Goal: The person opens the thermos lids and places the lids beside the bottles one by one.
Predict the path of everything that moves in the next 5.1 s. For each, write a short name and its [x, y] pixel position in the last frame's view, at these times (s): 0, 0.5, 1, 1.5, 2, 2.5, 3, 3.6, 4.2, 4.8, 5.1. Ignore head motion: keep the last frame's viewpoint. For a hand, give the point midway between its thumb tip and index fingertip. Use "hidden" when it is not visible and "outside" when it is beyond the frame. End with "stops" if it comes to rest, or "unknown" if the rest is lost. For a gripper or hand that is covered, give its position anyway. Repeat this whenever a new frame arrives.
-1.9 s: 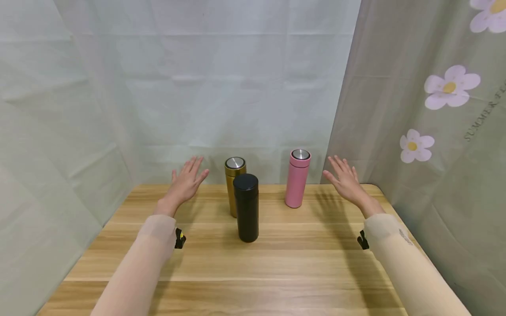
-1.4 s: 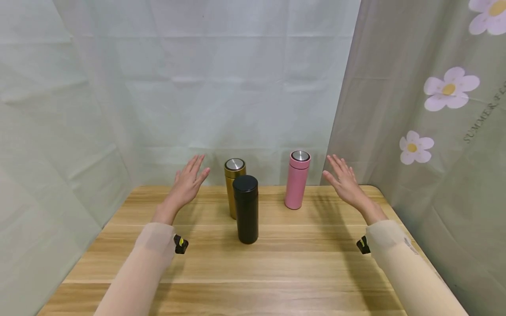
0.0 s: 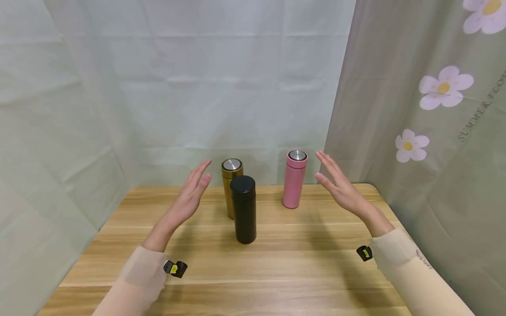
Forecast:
black thermos bottle: [245, 217] [245, 217] [245, 217] [245, 217] [245, 217] [245, 217] [245, 217] [245, 217] [245, 217] [256, 211] [264, 209]
black thermos lid: [243, 187] [243, 187] [243, 187] [243, 187] [243, 187] [243, 187] [243, 187] [243, 187] [243, 187] [254, 178] [265, 176]
left hand: [201, 167] [206, 173] [213, 181] [219, 187] [222, 191] [227, 196] [232, 201] [236, 204] [238, 205] [249, 198] [258, 195]
right hand: [308, 164] [306, 167] [298, 177] [288, 184] [283, 186] [276, 187] [268, 187] [258, 186] [255, 185] [263, 179] [269, 176]

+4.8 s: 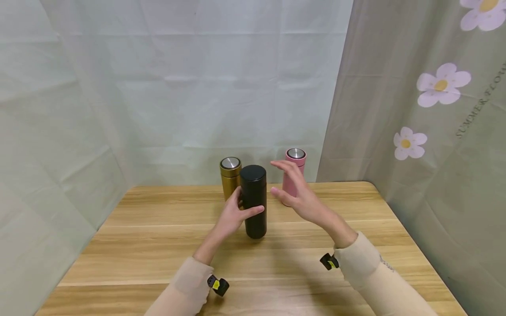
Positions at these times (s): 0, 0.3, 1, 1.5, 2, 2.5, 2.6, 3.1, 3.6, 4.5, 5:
black thermos bottle: [255, 209] [263, 207] [278, 209] [279, 212] [277, 213] [276, 212] [275, 212] [274, 212] stops
black thermos lid: [253, 176] [263, 175] [279, 174] [281, 178] [280, 179] [279, 179] [278, 180] [277, 179] [275, 178] [274, 172] [276, 173]
left hand: [248, 196] [257, 194] [273, 194] [275, 198] [274, 198] stops
right hand: [262, 177] [267, 174] [274, 173] [270, 181] [267, 179] [265, 177] [264, 177] [264, 177] [261, 178] stops

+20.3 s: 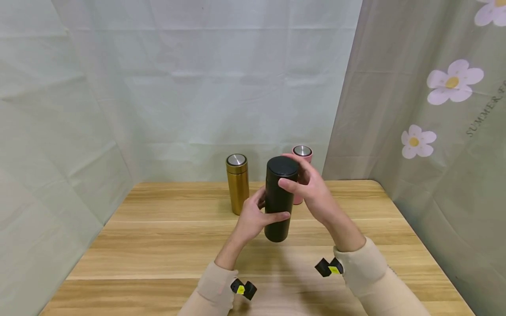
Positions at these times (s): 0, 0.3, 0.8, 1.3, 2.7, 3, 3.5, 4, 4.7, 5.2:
black thermos lid: [283, 169] [282, 169] [283, 170] [284, 168] [299, 160] [304, 159] [306, 162] [311, 165] [308, 169] [308, 169]
right hand: [272, 168] [272, 167] [272, 170] [275, 167] [292, 160] [295, 157] [297, 158] [300, 163] [304, 169] [306, 171]

